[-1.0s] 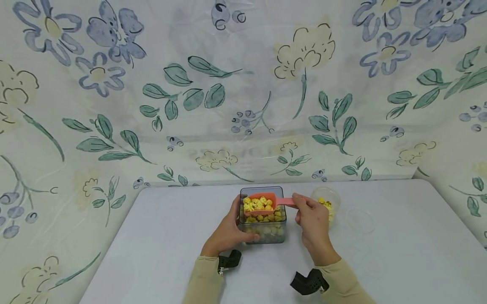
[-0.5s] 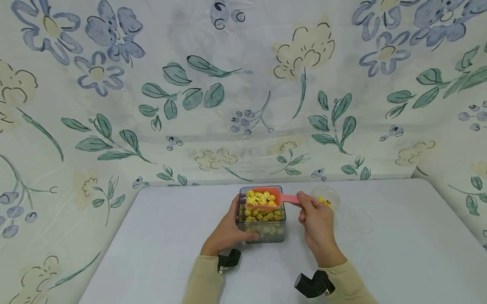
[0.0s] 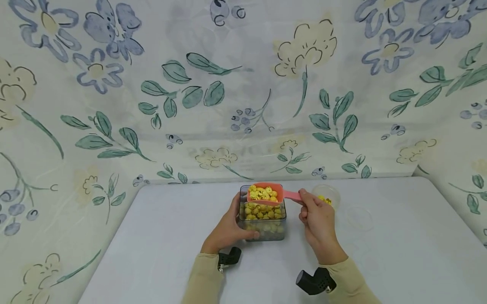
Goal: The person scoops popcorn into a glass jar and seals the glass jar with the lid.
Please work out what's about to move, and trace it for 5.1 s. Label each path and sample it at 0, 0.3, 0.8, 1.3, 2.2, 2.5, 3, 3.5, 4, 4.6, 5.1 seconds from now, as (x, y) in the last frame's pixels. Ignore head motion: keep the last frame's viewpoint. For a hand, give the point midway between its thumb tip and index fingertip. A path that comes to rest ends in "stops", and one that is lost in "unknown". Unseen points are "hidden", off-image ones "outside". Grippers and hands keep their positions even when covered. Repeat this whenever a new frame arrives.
pink plastic scoop: (279, 194) (280, 193) (289, 190) (300, 187) (318, 192) (327, 193) (341, 193) (349, 193) (355, 192) (358, 194) (361, 194)
right hand: (287, 189) (289, 188) (300, 183) (310, 181) (328, 186) (336, 187) (352, 186) (360, 186) (366, 185) (370, 186) (373, 186)

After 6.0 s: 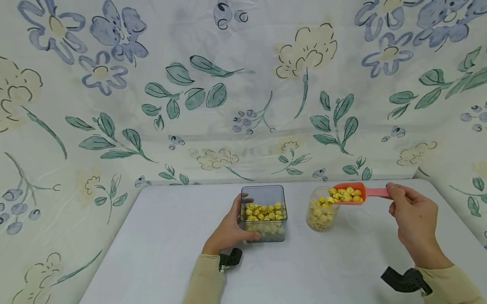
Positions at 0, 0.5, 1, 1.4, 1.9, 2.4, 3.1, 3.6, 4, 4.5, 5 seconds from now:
pink plastic scoop: (361, 193) (360, 192) (360, 191) (360, 188) (348, 187) (331, 186) (296, 191) (283, 195) (273, 199) (269, 199) (264, 200)
right hand: (374, 183) (376, 180) (375, 179) (375, 178) (363, 179) (344, 175) (306, 178) (289, 183) (274, 185) (263, 187) (253, 191)

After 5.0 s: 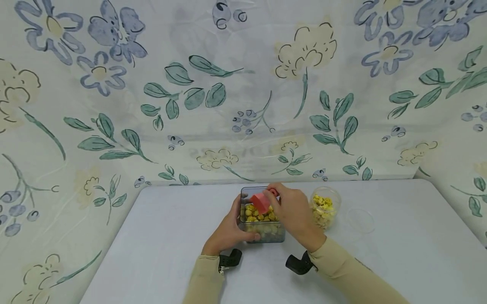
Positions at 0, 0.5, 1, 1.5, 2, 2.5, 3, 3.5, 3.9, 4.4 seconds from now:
pink plastic scoop: (263, 200) (261, 204) (262, 209) (263, 211) (264, 210) (263, 209) (265, 207) (267, 206) stops
right hand: (253, 191) (249, 195) (253, 196) (255, 197) (260, 195) (261, 193) (267, 192) (272, 192) (276, 192) (276, 194)

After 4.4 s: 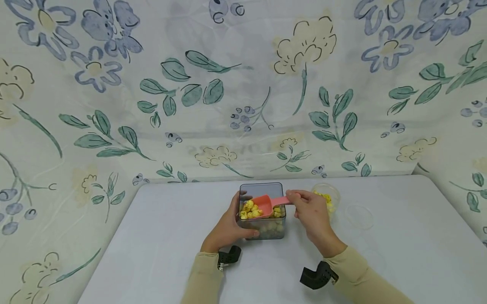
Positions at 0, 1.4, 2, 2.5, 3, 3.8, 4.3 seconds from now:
pink plastic scoop: (268, 203) (269, 203) (270, 202) (274, 201) (275, 201) (285, 197) (298, 197)
right hand: (274, 192) (278, 193) (280, 192) (283, 193) (284, 193) (295, 190) (309, 190)

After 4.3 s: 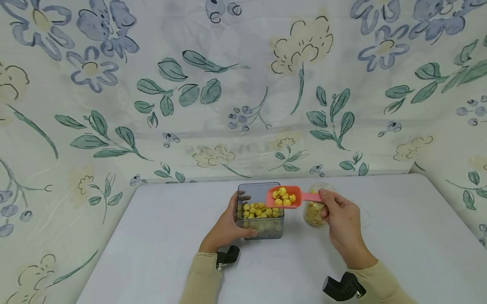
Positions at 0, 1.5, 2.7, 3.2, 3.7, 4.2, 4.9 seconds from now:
pink plastic scoop: (296, 197) (341, 194) (357, 193) (361, 193) (360, 192) (361, 191) (357, 188)
right hand: (306, 189) (352, 187) (370, 187) (373, 185) (376, 182) (377, 180) (372, 179)

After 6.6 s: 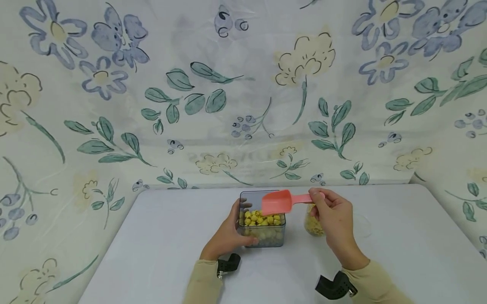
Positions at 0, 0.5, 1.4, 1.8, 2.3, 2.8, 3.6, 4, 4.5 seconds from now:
pink plastic scoop: (288, 201) (279, 203) (269, 209) (268, 211) (266, 213) (265, 211) stops
right hand: (297, 190) (287, 192) (269, 198) (261, 199) (256, 203) (258, 203) (268, 199) (269, 199) (282, 202)

